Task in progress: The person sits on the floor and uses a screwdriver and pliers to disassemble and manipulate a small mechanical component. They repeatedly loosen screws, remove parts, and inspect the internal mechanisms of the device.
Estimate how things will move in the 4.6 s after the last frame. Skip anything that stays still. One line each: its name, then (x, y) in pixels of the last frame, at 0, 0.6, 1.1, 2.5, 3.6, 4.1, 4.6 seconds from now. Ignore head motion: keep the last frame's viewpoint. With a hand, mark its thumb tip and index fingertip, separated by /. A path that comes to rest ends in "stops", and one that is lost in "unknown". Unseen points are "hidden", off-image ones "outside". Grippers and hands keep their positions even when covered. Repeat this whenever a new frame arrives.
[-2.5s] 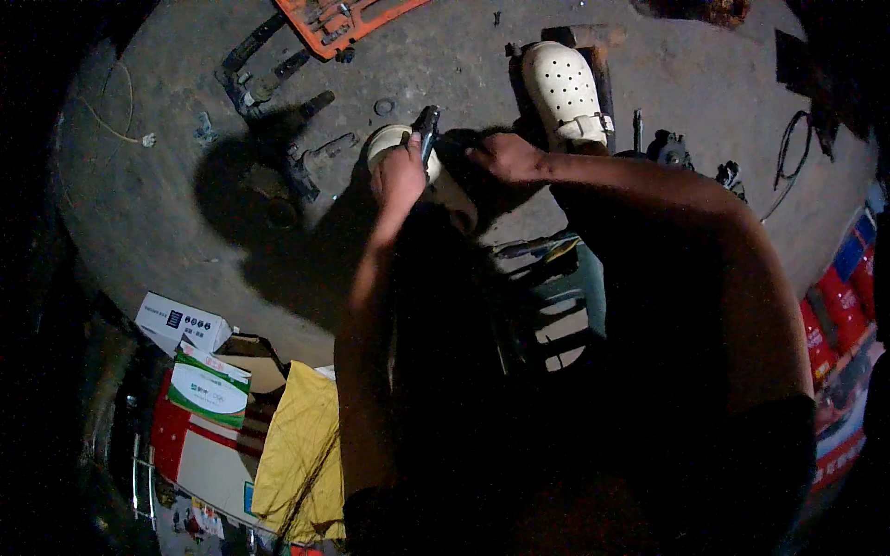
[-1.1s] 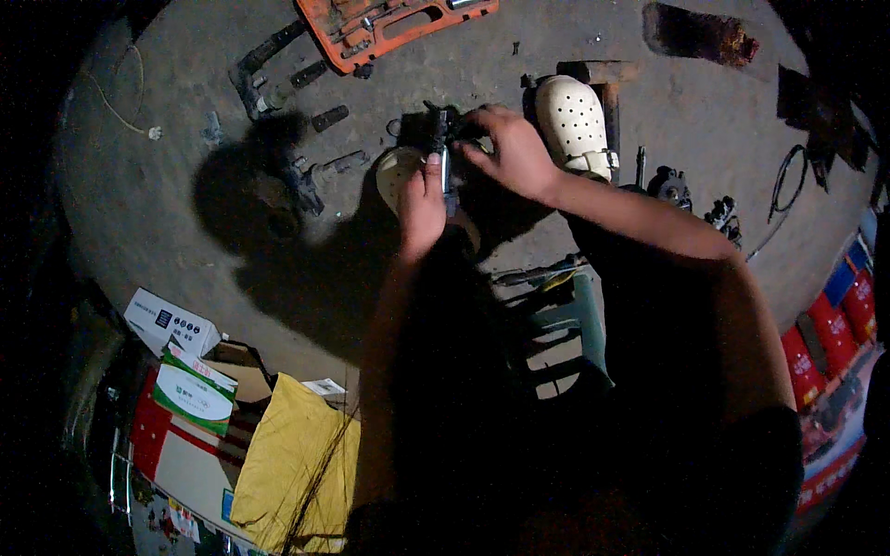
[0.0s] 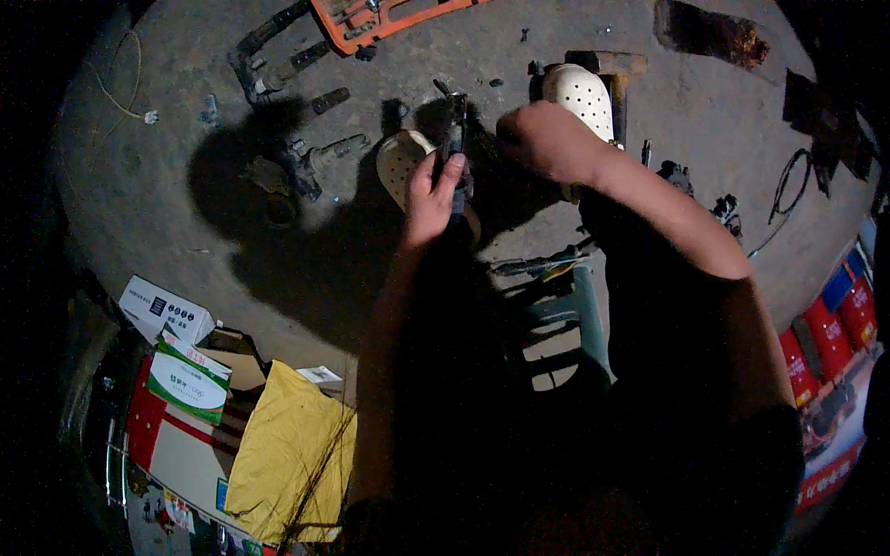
dark metal cylindrical component with lever tip: (456, 146) (449, 134) (425, 152) (499, 154) hidden hidden outside
shiny metal shaft component with black base: (647, 156) (647, 156) (647, 156) (558, 107) outside outside outside
left hand: (454, 158)/(460, 170) (452, 165)/(446, 169) (437, 165)/(441, 170) (491, 167)/(498, 150) outside outside outside
right hand: (506, 145)/(514, 140) (538, 436)/(525, 410) (647, 204)/(663, 198) (535, 156)/(532, 106) outside outside outside

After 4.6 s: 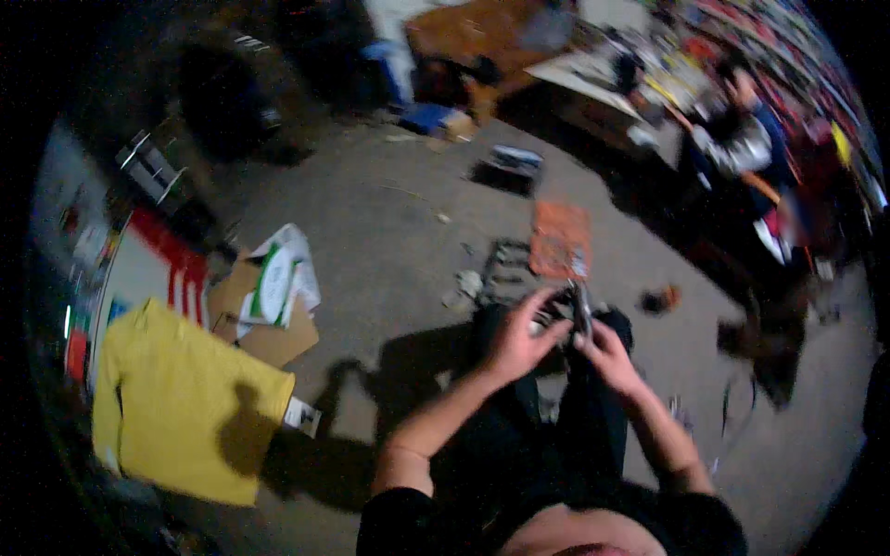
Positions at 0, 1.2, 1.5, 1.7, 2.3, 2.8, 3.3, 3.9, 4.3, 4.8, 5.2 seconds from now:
dark metal cylindrical component with lever tip: (547, 316) (571, 199) (566, 210) (565, 211) (566, 213) (566, 214) (571, 216) (566, 218) (569, 215) (572, 212) (567, 207)
shiny metal shaft component with black base: (581, 311) (586, 204) stops
left hand: (570, 326)/(563, 295) (570, 193)/(573, 194) (561, 194)/(566, 197) (563, 196)/(566, 198) (565, 200)/(568, 202) (572, 209)/(573, 210) (584, 213)/(580, 213) (574, 211)/(574, 214) (574, 208)/(577, 211) (579, 208)/(580, 207) (585, 211)/(576, 201)
right hand: (579, 337)/(575, 326) (582, 233)/(594, 224) (576, 235)/(586, 227) (570, 234)/(574, 233) (569, 227)/(573, 229) (579, 222)/(572, 235) (587, 222)/(579, 238) (584, 221)/(579, 233) (583, 224)/(587, 229) (596, 210)/(578, 219) (576, 226)/(576, 227)

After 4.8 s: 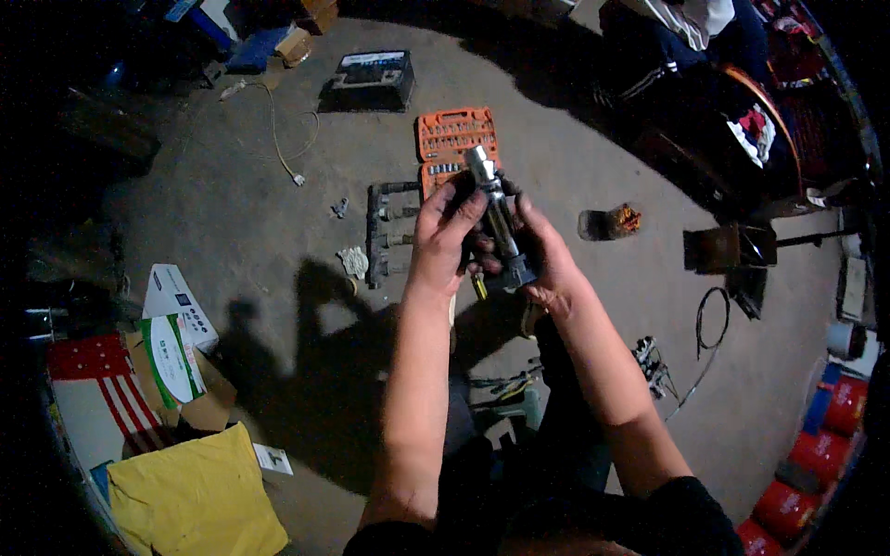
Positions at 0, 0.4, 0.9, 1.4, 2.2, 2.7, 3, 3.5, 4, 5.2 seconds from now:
dark metal cylindrical component with lever tip: (466, 202) (453, 194) (458, 194) (453, 194) (451, 191) (460, 193) (468, 192) (469, 183) (491, 193) (385, 208)
shiny metal shaft component with black base: (498, 218) (488, 205) (497, 203) (480, 194) (469, 202) hidden hidden hidden hidden hidden
left hand: (479, 195)/(482, 180) (496, 199)/(469, 170) (472, 188)/(471, 173) (487, 197)/(472, 175) (450, 184)/(444, 198) (436, 182)/(451, 187) (452, 181)/(463, 182) (475, 194)/(474, 185) (492, 202)/(489, 192) (366, 194)/(385, 185)
right hand: (520, 192)/(482, 212) (480, 234)/(480, 218) (501, 211)/(481, 214) (497, 209)/(486, 210) (470, 216)/(457, 245) (489, 195)/(457, 230) (499, 192)/(460, 219) (501, 191)/(482, 197) (508, 195)/(509, 178) (552, 187)/(540, 196)

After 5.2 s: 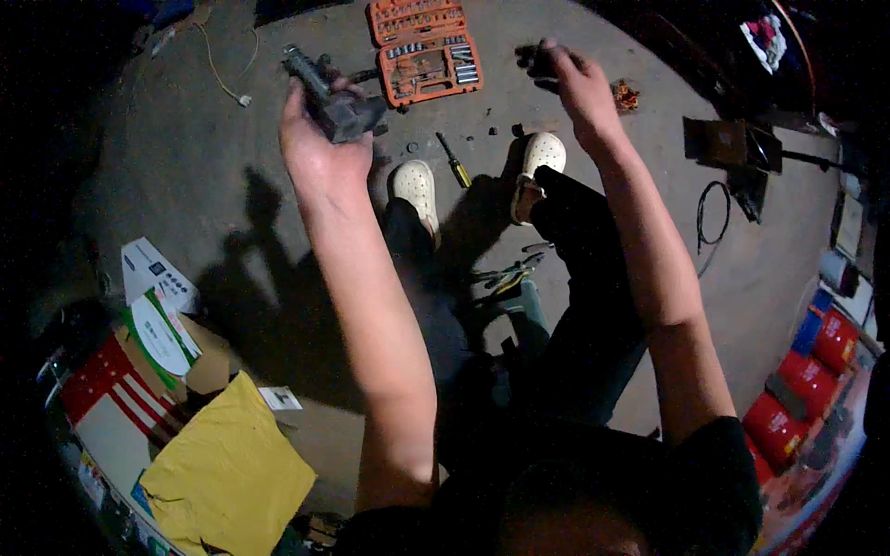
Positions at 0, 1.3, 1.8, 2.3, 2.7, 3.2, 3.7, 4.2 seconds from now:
dark metal cylindrical component with lever tip: (327, 97) (510, 71) (492, 98) (520, 104) (495, 100) (499, 67) outside (343, 41)
yellow and black screwdriver: (453, 161) hidden outside outside outside outside hidden outside
left hand: (300, 86)/(324, 70) (497, 55)/(503, 53) (502, 83)/(506, 77) (174, 187)/(156, 194) (180, 258)/(167, 267) (168, 305)/(160, 315) (238, 32)/(265, 30) (236, 57)/(294, 26)
right hand: (544, 50)/(528, 62) (456, 134)/(460, 130) (534, 13)/(515, 56) (545, 12)/(536, 56) (524, 7)/(519, 35) outside/(520, 12) outside (465, 19)/(461, 37)

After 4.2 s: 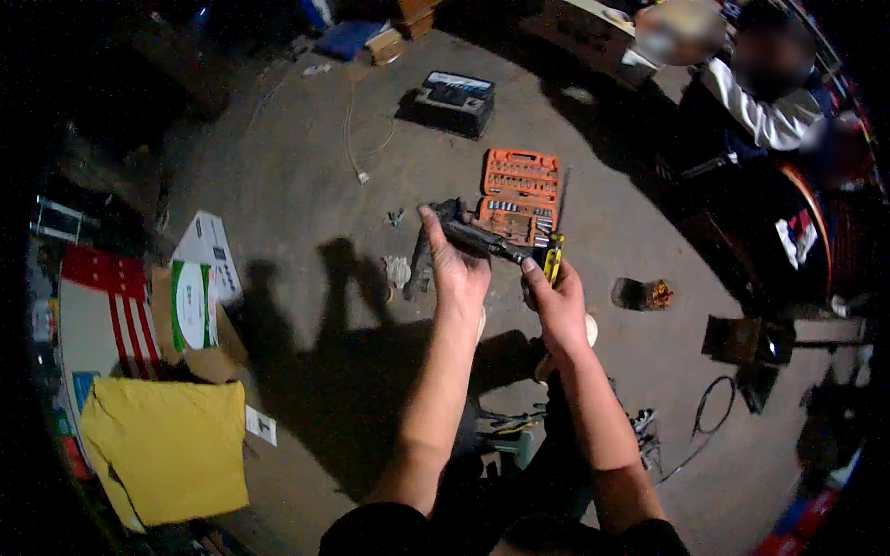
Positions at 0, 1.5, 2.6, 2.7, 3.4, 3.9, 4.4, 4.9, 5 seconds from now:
dark metal cylindrical component with lever tip: (477, 239) (406, 238) (407, 235) (408, 235) (423, 239) (412, 233) (403, 226) stops
yellow and black screwdriver: (558, 239) (497, 284) (500, 286) (501, 287) (507, 292) (502, 291) (504, 279) (485, 284) (483, 288)
left hand: (422, 208)/(455, 208) (358, 214)/(377, 214) (358, 209)/(377, 203) (359, 209)/(377, 203) (380, 200)/(396, 204) (368, 197)/(388, 195) (351, 197)/(376, 196) (357, 195)/(370, 195) (363, 193)/(375, 195)
right hand: (532, 258)/(529, 262) (514, 302)/(519, 288) (521, 312)/(510, 278) (521, 314)/(510, 279) (519, 311)/(520, 298) (515, 309)/(514, 299) (519, 299)/(518, 277) (501, 311)/(497, 283) (499, 315)/(495, 287)

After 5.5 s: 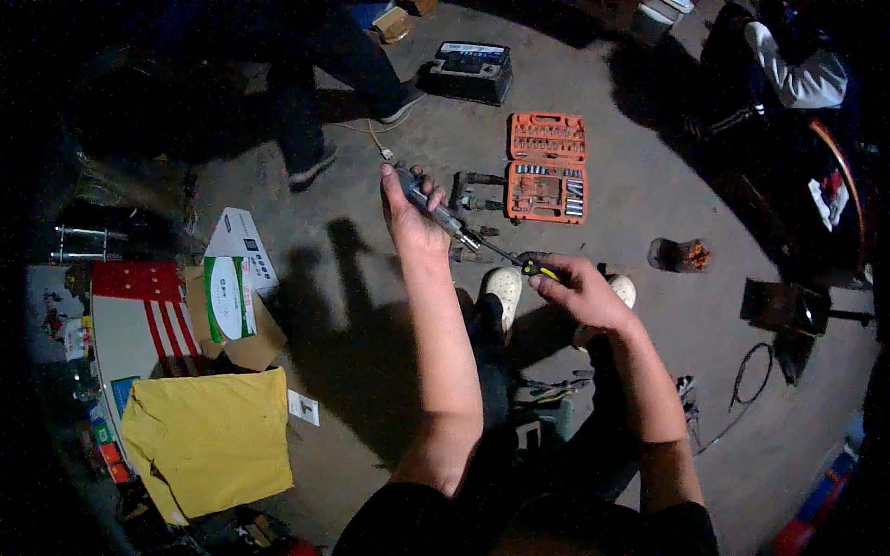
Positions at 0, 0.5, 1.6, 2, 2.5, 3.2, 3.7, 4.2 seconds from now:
dark metal cylindrical component with lever tip: (435, 210) (425, 206) (442, 203) (491, 207) (508, 196) (426, 199) (432, 191) (450, 198)
yellow and black screwdriver: (520, 261) (531, 253) (532, 253) (562, 218) (571, 207) (523, 249) (519, 240) (526, 249)
left hand: (380, 170)/(406, 168) (366, 177)/(394, 176) (384, 170)/(404, 171) (454, 161)/(461, 170) (455, 163)/(499, 163) (363, 184)/(401, 171) (376, 173)/(406, 169) (397, 162)/(433, 168)
right hand: (536, 284)/(529, 271) (546, 270)/(543, 250) (544, 263)/(545, 264) (533, 241)/(554, 224) (547, 235)/(556, 222) (532, 265)/(535, 242) (521, 258)/(528, 236) (529, 266)/(537, 247)

